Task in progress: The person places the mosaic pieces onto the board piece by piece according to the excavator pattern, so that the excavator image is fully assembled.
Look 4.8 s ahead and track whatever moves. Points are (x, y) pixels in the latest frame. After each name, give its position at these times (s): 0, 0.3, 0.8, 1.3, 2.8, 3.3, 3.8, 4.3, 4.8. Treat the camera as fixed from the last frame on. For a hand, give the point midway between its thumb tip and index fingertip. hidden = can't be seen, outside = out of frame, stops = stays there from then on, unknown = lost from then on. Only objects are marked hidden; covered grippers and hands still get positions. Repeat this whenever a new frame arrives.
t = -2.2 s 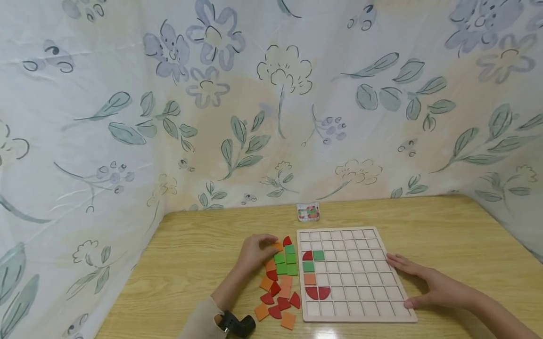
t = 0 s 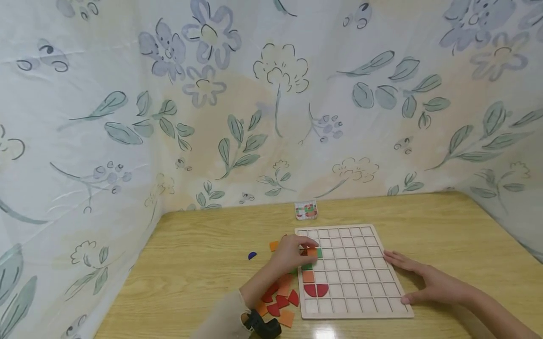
light orange square tile: (312, 253) (326, 251) stops
red quarter-circle tile: (285, 240) (285, 240) (285, 240) (285, 240) (283, 237) (283, 237) (284, 235) (283, 231) (299, 233)
left hand: (320, 254) (333, 253) (333, 251) (333, 250) (284, 236) (286, 235) (289, 235) (286, 231) (304, 234)

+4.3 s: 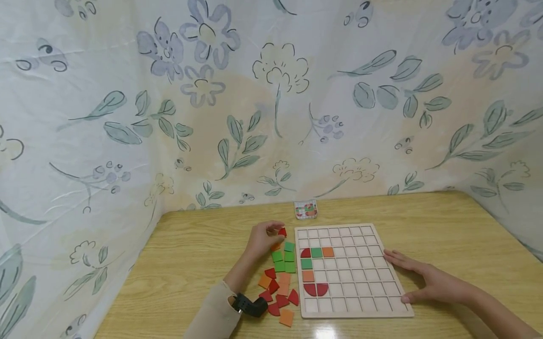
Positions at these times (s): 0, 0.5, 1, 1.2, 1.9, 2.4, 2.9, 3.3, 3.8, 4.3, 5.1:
red quarter-circle tile: (283, 232) (299, 234) (330, 239) (336, 241) stops
left hand: (286, 232) (304, 235) (336, 240) (341, 242) (341, 241) (330, 237) (288, 248) (288, 276) (290, 277) (289, 271) (289, 269)

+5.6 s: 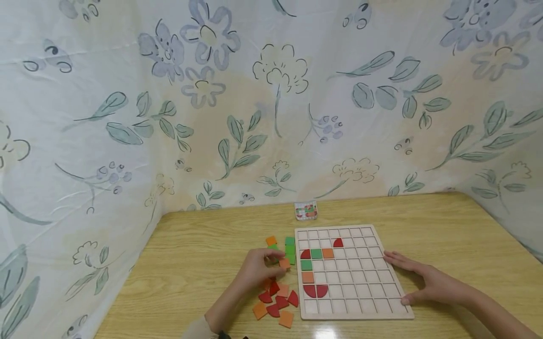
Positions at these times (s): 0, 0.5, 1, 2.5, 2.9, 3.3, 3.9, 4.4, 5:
light orange square tile: (284, 264) (312, 253) (345, 244) stops
red quarter-circle tile: (270, 273) (270, 273) (270, 273) (270, 273) (270, 273) (268, 272) (266, 271) (260, 259) (262, 261)
left hand: (289, 265) (318, 254) (350, 245) (339, 238) (311, 248) (284, 276) (272, 272) (268, 261) (270, 264)

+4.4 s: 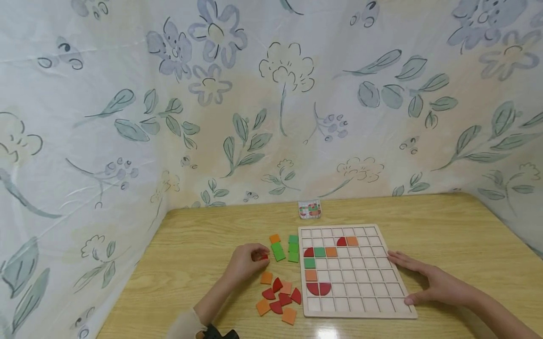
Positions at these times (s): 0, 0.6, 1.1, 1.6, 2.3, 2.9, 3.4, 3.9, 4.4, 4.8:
red quarter-circle tile: (264, 256) (265, 259) (266, 261) (268, 250) (313, 243) (354, 240) (363, 241) stops
left hand: (271, 259) (274, 261) (270, 262) (271, 252) (317, 244) (360, 242) (367, 242) (367, 241) (350, 237) (311, 237)

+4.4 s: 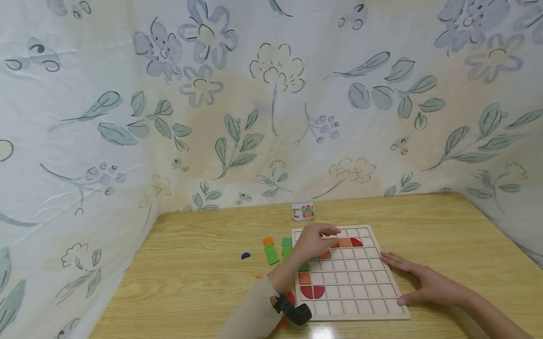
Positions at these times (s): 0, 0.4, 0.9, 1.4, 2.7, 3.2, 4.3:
teal green square tile: (287, 242) (287, 242) (287, 242) (287, 242) (281, 240) (273, 232) (336, 249)
left hand: (342, 237) (303, 239) (273, 250) (283, 240) (284, 241) (277, 232) (340, 251)

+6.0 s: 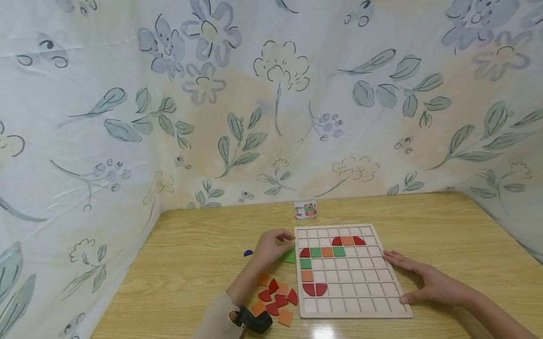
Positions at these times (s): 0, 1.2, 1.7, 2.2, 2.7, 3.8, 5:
bright green square tile: hidden (286, 249) (286, 250) (285, 241) (309, 246) (342, 263) (342, 263)
left hand: (297, 243) (289, 250) (288, 250) (288, 242) (313, 248) (344, 263) (294, 254)

